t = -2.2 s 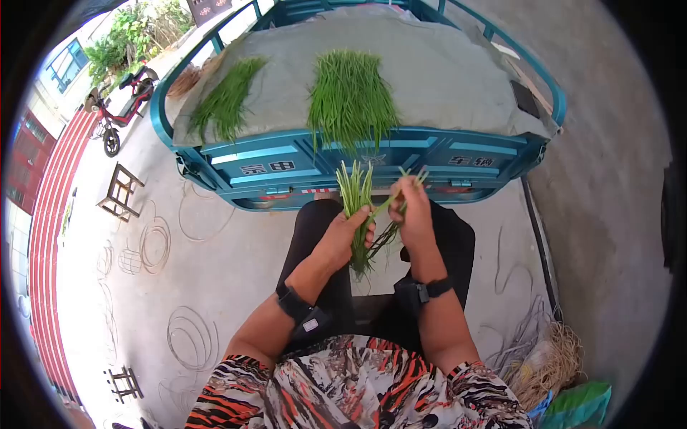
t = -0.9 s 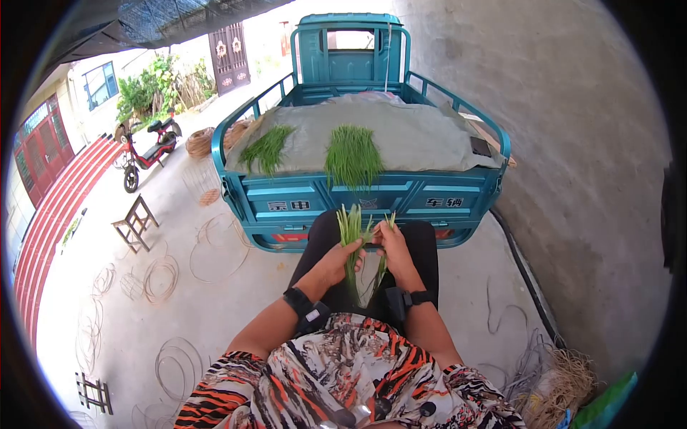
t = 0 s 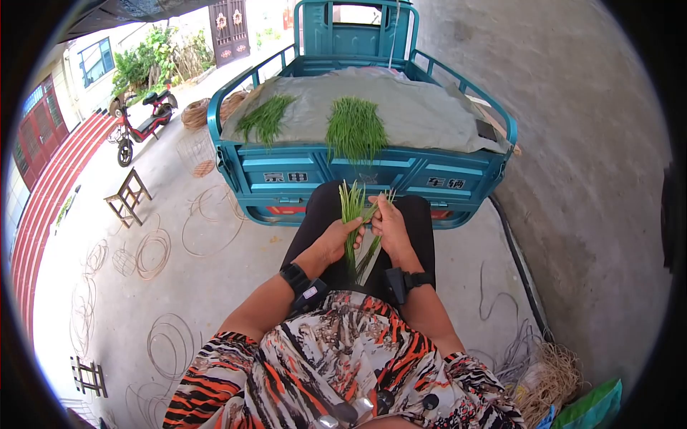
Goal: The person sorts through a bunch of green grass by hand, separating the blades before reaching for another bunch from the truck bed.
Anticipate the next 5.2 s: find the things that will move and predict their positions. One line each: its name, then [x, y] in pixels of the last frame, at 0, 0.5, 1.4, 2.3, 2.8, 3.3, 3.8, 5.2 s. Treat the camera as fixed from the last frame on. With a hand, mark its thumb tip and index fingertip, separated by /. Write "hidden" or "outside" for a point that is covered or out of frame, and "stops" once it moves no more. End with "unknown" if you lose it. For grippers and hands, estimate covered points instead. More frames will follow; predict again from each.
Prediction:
right hand: [383, 198]/[374, 205] [406, 195]/[395, 200] [376, 203]/[368, 210] [372, 202]/[367, 211] [369, 206]/[362, 215] [369, 203]/[365, 212] [365, 206]/[358, 215] [377, 201]/[368, 208]

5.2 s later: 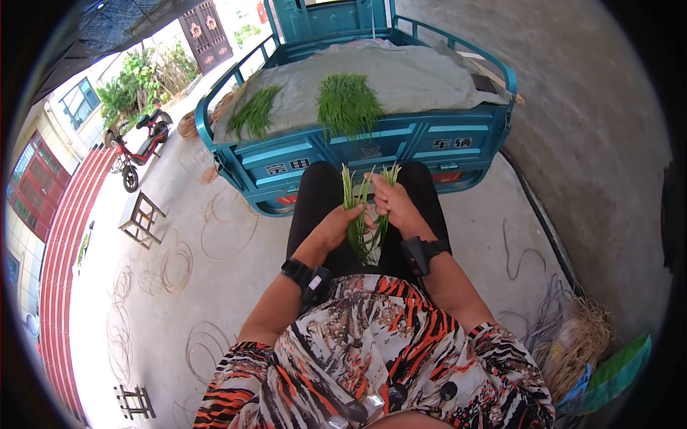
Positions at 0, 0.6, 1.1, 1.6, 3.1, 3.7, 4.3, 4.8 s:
bunch of green grass: [357, 211] [380, 209] [379, 208] [341, 209] [358, 213] [361, 211] [363, 211] [369, 209]
left hand: [362, 206]/[369, 209] [387, 200]/[394, 204] [377, 201]/[385, 208] [326, 183]/[337, 184] [357, 199]/[366, 206] [362, 205]/[372, 209] [365, 208]/[374, 214] [362, 202]/[372, 206]
right hand: [379, 174]/[371, 183] [401, 178]/[388, 180] [414, 165]/[403, 166] [380, 160]/[373, 164] [374, 175]/[363, 179] [362, 187]/[360, 196] [365, 183]/[361, 188] [409, 164]/[397, 168]

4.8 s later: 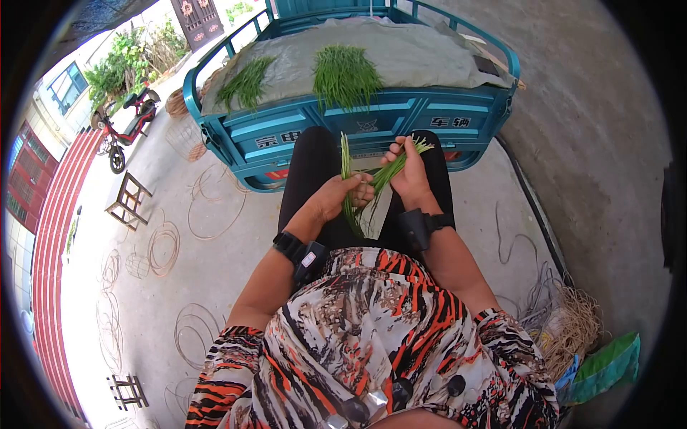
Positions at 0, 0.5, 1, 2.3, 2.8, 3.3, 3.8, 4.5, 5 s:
left hand: [360, 174]/[370, 179] [367, 183]/[374, 189] [367, 177]/[375, 181] [369, 179]/[377, 186] [374, 189]/[376, 194] [359, 171]/[366, 177] [356, 168]/[359, 172] [355, 169]/[359, 172] [358, 173]/[365, 176]
right hand: [411, 138]/[398, 141] [367, 154]/[361, 165] [377, 150]/[369, 159] [392, 142]/[383, 153] [361, 162]/[357, 167] [369, 159]/[370, 170] [372, 155]/[364, 164] [365, 161]/[365, 169] [364, 160]/[368, 172]

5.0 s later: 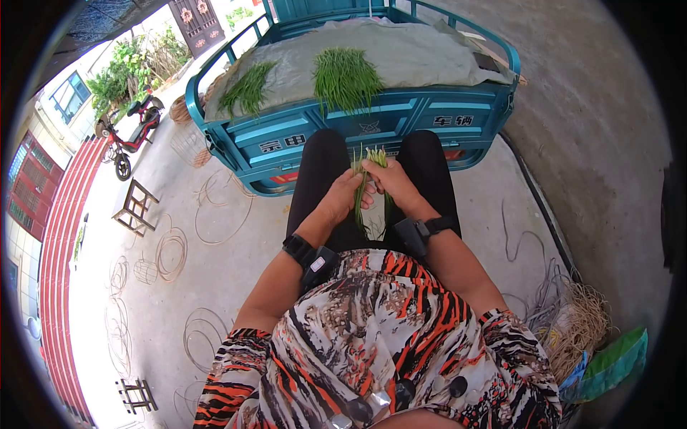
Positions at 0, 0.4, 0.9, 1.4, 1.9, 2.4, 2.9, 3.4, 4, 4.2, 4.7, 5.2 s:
bunch of green grass: [377, 186] [376, 185] [386, 183] [386, 184] [370, 187] [360, 187] stops
left hand: [361, 175]/[368, 179] [365, 177]/[373, 181] [362, 175]/[370, 182] [370, 181]/[372, 183] [381, 181]/[380, 165] [365, 174]/[371, 183] stops
right hand: [367, 163]/[371, 174] [365, 164]/[362, 175] [399, 143]/[387, 150] [376, 155]/[371, 167] [371, 151]/[363, 165] [370, 157]/[362, 169] [372, 155]/[369, 163] [373, 157]/[370, 166] [374, 153]/[371, 160] [370, 156]/[370, 165] [370, 158]/[371, 167] [376, 155]/[376, 159]

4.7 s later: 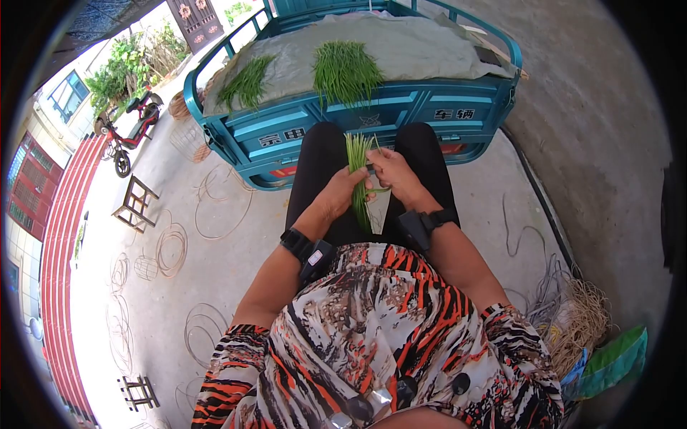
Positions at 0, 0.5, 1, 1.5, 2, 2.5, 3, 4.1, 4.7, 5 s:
right hand: [370, 151]/[372, 160] [377, 147]/[377, 152] [382, 144]/[374, 151] [388, 139]/[376, 147] [401, 136]/[389, 141] [404, 136]/[393, 141] [432, 132]/[419, 133] [380, 140]/[369, 150] [377, 151]/[378, 158] [398, 146]/[394, 153]

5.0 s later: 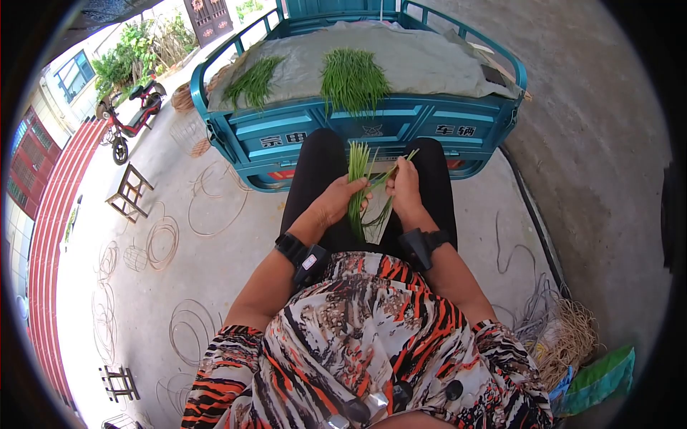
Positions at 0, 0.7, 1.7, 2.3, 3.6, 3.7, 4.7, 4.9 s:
right hand: [401, 159]/[395, 165] [413, 149]/[406, 156] [388, 159]/[382, 165] [401, 153]/[392, 157] [372, 169]/[373, 177] [372, 170]/[374, 177] [369, 177]/[368, 181] [368, 180]/[365, 182]

